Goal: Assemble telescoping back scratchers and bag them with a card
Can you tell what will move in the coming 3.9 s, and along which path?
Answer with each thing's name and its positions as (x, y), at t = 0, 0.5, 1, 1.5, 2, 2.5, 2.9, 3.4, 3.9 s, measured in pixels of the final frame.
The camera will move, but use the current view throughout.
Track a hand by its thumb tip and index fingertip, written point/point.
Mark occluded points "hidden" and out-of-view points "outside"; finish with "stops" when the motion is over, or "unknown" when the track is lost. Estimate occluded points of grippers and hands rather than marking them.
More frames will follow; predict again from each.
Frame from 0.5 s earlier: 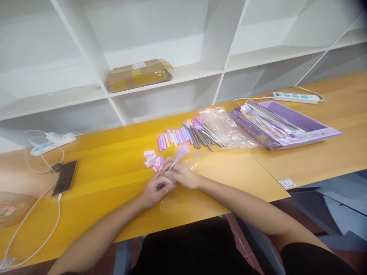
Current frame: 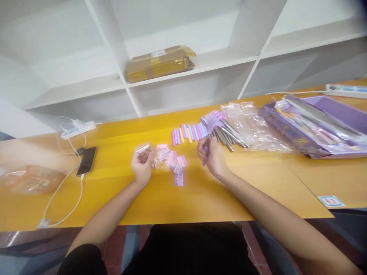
purple-headed telescoping back scratcher: (210, 134) (177, 157) (180, 156) (180, 157) (180, 159) (179, 160) (178, 160) (174, 160) (168, 155)
clear plastic bag: (144, 153) (145, 154) (150, 151) (149, 152) (151, 153) (152, 154) (153, 154) (155, 153) (149, 149)
left hand: (152, 152)/(149, 151) (150, 150)/(150, 152) (159, 151)/(158, 150) (162, 153)/(160, 152) (164, 155)/(162, 153) (166, 157)/(163, 156) (162, 153)/(162, 155) (170, 160)/(170, 158) (156, 149)/(157, 151)
right hand: (210, 136)/(202, 149) (182, 161)/(184, 170) (186, 157)/(188, 165) (185, 158)/(187, 166) (184, 159)/(186, 167) (182, 160)/(184, 169) (181, 162)/(184, 170) (177, 162)/(184, 171) (180, 159)/(182, 167)

